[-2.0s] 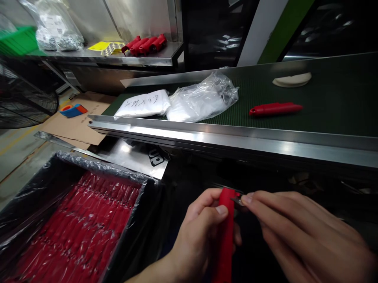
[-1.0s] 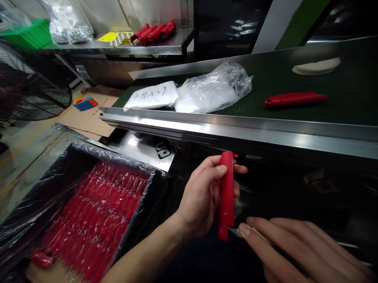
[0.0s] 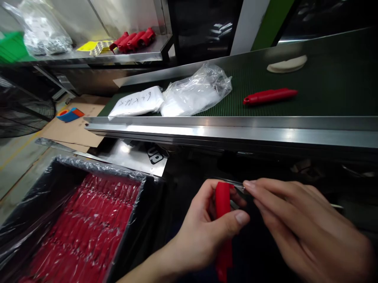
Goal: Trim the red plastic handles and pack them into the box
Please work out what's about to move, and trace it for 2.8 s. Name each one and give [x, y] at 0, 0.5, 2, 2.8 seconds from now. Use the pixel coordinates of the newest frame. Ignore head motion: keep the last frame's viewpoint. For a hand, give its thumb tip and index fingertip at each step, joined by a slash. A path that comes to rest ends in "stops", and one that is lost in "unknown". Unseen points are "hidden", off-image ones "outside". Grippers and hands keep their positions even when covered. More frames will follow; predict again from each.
red plastic handle: [223, 230] [225, 234] [227, 240] [220, 256]
slim metal trimming knife: [241, 186] [238, 190] [254, 204] [266, 208]
left hand: [250, 215]/[235, 198] [253, 218]/[238, 202] [253, 224]/[244, 213] [222, 207]/[252, 240]
right hand: [267, 208]/[247, 190] [266, 212]/[244, 192] [280, 220]/[260, 203] [277, 226]/[251, 213]

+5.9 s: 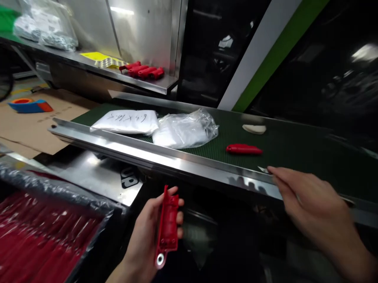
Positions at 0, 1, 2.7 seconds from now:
red plastic handle: [168, 226] [150, 218] [194, 255]
small clear plastic bag: hidden [183, 150] [194, 241]
left hand: [168, 197]/[177, 189] [153, 209]/[156, 199] [180, 230]/[181, 236]
right hand: [276, 188]/[267, 173] [186, 151]/[189, 160] outside/[206, 273]

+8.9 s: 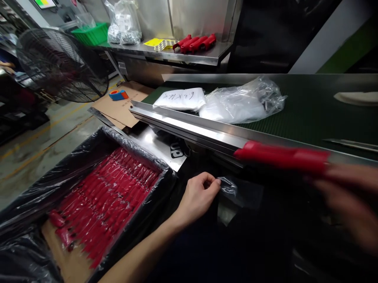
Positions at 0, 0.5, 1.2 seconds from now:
red plastic handle: hidden [241, 195] [230, 193]
small clear plastic bag: [239, 192] [228, 202] [219, 192]
left hand: [220, 179]/[217, 188] [219, 180]/[219, 187] [216, 196]/[220, 196]

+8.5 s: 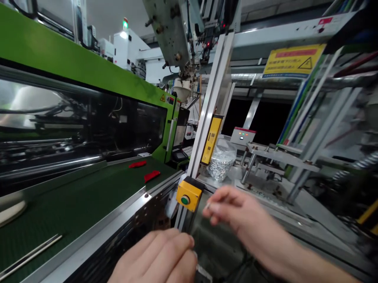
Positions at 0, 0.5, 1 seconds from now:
right hand: [215, 196]/[218, 195] [267, 146]/[269, 146] [262, 149]/[270, 150]

